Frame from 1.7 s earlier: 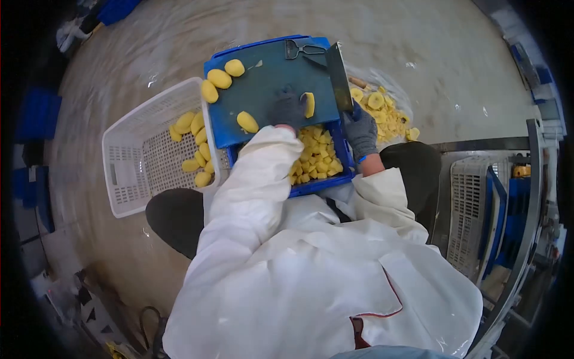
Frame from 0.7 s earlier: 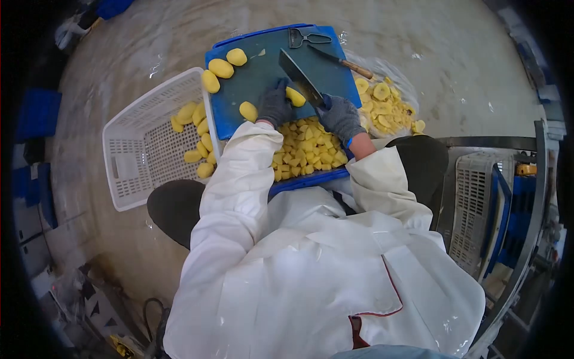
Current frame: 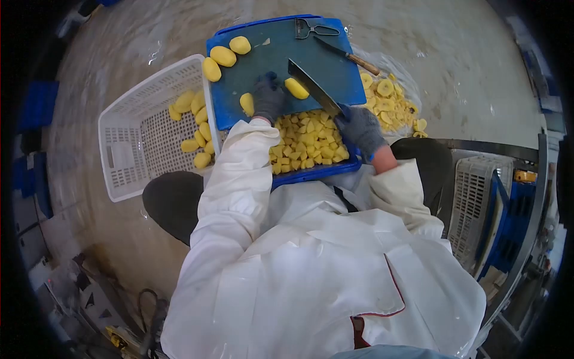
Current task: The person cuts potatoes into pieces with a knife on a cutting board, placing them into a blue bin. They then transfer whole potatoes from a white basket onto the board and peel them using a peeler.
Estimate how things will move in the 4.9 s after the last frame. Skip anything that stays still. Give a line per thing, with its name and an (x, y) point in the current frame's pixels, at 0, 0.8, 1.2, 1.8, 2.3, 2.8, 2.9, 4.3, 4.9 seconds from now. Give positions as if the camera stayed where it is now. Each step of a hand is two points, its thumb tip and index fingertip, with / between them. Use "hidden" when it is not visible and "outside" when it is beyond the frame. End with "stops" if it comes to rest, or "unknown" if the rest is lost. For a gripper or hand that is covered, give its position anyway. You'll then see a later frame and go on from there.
steel cleaver: (317, 91) (321, 105) (321, 101) (312, 83) (308, 81) (303, 84) (313, 77) (252, 71) (297, 68)
peeled potato half: (248, 104) (248, 104) (248, 104) (248, 104) (248, 104) (248, 104) (248, 104) (262, 93) (284, 95)
left hand: (278, 82)/(274, 76) (305, 66)/(298, 77) (296, 96)/(302, 81) (298, 102)/(293, 90) (293, 102)/(289, 92) (291, 99)/(289, 92) (293, 101)/(292, 90) (265, 96)/(259, 93) (281, 100)/(274, 85)
right hand: (339, 117)/(340, 110) (340, 128)/(344, 127) (347, 124)/(348, 120) (323, 111)/(327, 111) (319, 111)/(323, 111) (316, 113)/(319, 112) (323, 109)/(328, 107) (267, 96)/(273, 94) (305, 101)/(310, 99)

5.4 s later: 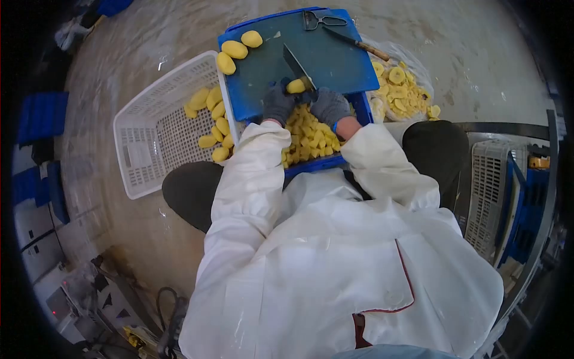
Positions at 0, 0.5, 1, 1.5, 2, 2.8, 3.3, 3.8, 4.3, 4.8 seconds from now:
steel cleaver: (300, 71) (290, 75) (331, 95) (339, 68) (306, 62) (311, 65) (332, 36) (290, 65) (277, 68) (318, 54)
round peeled potato: (252, 39) (252, 39) (252, 39) (292, 65) (298, 75) (314, 91) (316, 69) (294, 88) (292, 87) (298, 85)
left hand: (298, 92)/(290, 81) (293, 93)/(287, 84) (257, 59)/(258, 53) (296, 64)/(287, 53) (297, 74)/(287, 67) (306, 75)/(301, 71) (305, 62)/(297, 60) (272, 83)/(267, 80) (291, 89)/(283, 83) (294, 91)/(298, 69)
right hand: (314, 98)/(318, 99) (301, 103)/(308, 101) (356, 116)/(356, 111) (349, 101)/(354, 103) (326, 89)/(332, 88) (320, 90)/(324, 90) (334, 64)/(336, 68) (310, 92)/(315, 88) (300, 91)/(306, 89) (331, 85)/(335, 88)

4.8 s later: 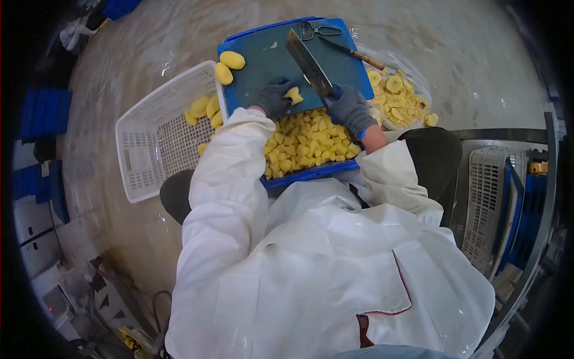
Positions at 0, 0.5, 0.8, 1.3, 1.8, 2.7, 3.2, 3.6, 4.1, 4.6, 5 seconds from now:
steel cleaver: (310, 66) (297, 80) (286, 79) (282, 82) (348, 67) (304, 72) (306, 68) (331, 72) (305, 71) (320, 97) (316, 83)
round peeled potato: (293, 95) (296, 96) (296, 95) (296, 97) (312, 112) hidden hidden hidden hidden hidden hidden
oval peeled potato: (232, 60) (232, 60) (232, 60) (232, 60) (232, 60) (232, 60) (232, 60) (232, 60) (232, 60) (232, 60) (262, 66)
round potato slice: (308, 78) (308, 78) (308, 78) (308, 78) (308, 78) (308, 78) (303, 86) (327, 88) (323, 86) hidden hidden
left hand: (289, 101)/(293, 80) (297, 105)/(284, 89) (296, 104)/(285, 90) (286, 102)/(284, 95) (301, 108)/(311, 98) (287, 97)/(285, 89) (296, 91)/(294, 79) (324, 99)/(314, 82) (314, 97)/(310, 85) (291, 91)/(297, 82) (253, 69)/(258, 53)
right hand: (323, 96)/(327, 98) (312, 107)/(317, 107) (303, 106)/(308, 105) (298, 110)/(302, 108) (355, 104)/(357, 106) (317, 98)/(323, 98) (321, 93)/(325, 95) (337, 101)/(340, 103) (317, 98)/(322, 97) (342, 122)/(345, 119) (329, 115)/(330, 102)

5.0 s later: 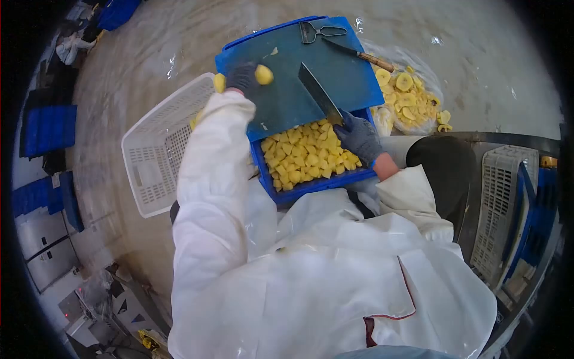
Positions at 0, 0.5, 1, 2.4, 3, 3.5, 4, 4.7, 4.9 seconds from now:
steel cleaver: (321, 94) (310, 87) (285, 78) (297, 66) (310, 96) (301, 95) (316, 92) (371, 91) (349, 96)
oval peeled potato: (263, 74) (302, 98) (299, 92) (307, 102) (304, 107) (304, 107) (306, 105) hidden hidden
long potato half: hidden hidden (305, 96) (305, 96) (305, 96) (305, 96) (305, 96) (359, 89) (339, 118)
left hand: (254, 79)/(258, 62) (295, 101)/(288, 89) (296, 98)/(289, 87) (300, 101)/(295, 90) (302, 117)/(292, 103) (297, 116)/(291, 106) (294, 111)/(292, 102) (322, 88)/(327, 75) (300, 110)/(304, 90)
right hand: (336, 128)/(338, 114) (328, 119)/(335, 114) (302, 107)/(308, 102) (313, 93)/(319, 91) (329, 122)/(333, 123) (320, 126)/(325, 124) (339, 122)/(342, 120) (384, 129)/(388, 128) (365, 130)/(369, 128)

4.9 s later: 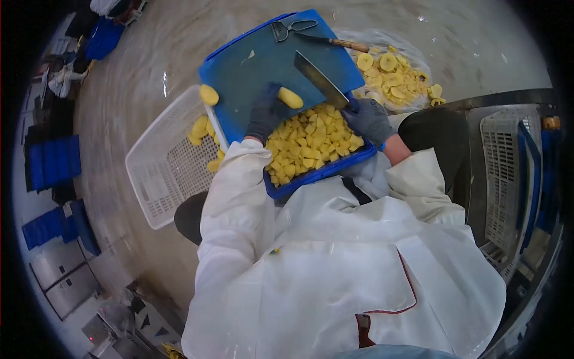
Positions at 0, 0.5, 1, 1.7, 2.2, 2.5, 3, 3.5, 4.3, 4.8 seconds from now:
steel cleaver: (323, 82) (280, 80) (303, 80) (287, 88) (280, 90) (279, 87) (330, 82) (303, 79) (281, 78) (254, 83)
oval peeled potato: (208, 94) (208, 94) (208, 94) (208, 94) (208, 94) (208, 94) (208, 94) (208, 94) (246, 92) (261, 89)
long potato half: (290, 98) (259, 112) (269, 105) (263, 108) (259, 113) (262, 112) hidden hidden hidden hidden
left hand: (281, 104)/(281, 85) (277, 107)/(272, 98) (296, 102)/(286, 91) (287, 105)/(280, 96) (283, 107)/(277, 99) (282, 106)/(277, 99) (284, 88)/(277, 78) (239, 107)/(237, 101) (240, 87)/(230, 81) (254, 85)/(248, 84)
right hand: (343, 111)/(349, 110) (301, 104)/(309, 102) (320, 106)/(328, 108) (306, 112)/(313, 111) (299, 116)/(305, 114) (296, 113)/(303, 111) (343, 110)/(346, 117) (325, 101)/(330, 97) (295, 102)/(304, 104) (275, 98)/(284, 95)

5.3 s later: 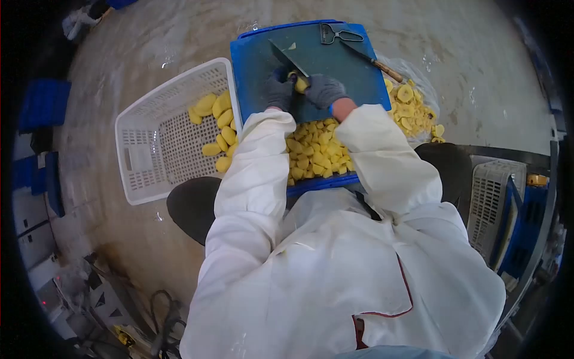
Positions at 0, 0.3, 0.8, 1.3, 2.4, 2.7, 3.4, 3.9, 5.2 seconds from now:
steel cleaver: (291, 61) (314, 64) (332, 79) (310, 83) (340, 93) (336, 92) (325, 95) (359, 108) (306, 95)
oval peeled potato: (299, 83) (322, 89) (348, 91) (346, 105) (322, 93) (321, 93) (322, 93) hidden hidden
left hand: (293, 75)/(286, 69) (317, 78)/(308, 74) (330, 81)/(324, 73) (341, 102)/(344, 89) (319, 100)/(312, 86) (317, 98)/(311, 87) (314, 98)/(309, 88) (333, 129)/(342, 118) (298, 115)/(294, 105)
right hand: (308, 89)/(310, 85) (327, 94)/(332, 89) (352, 109)/(354, 107) (331, 120)/(334, 107) (350, 125)/(356, 122) (349, 121)/(353, 119) (334, 131)/(338, 129) (377, 137)/(380, 134) (322, 123)/(326, 121)

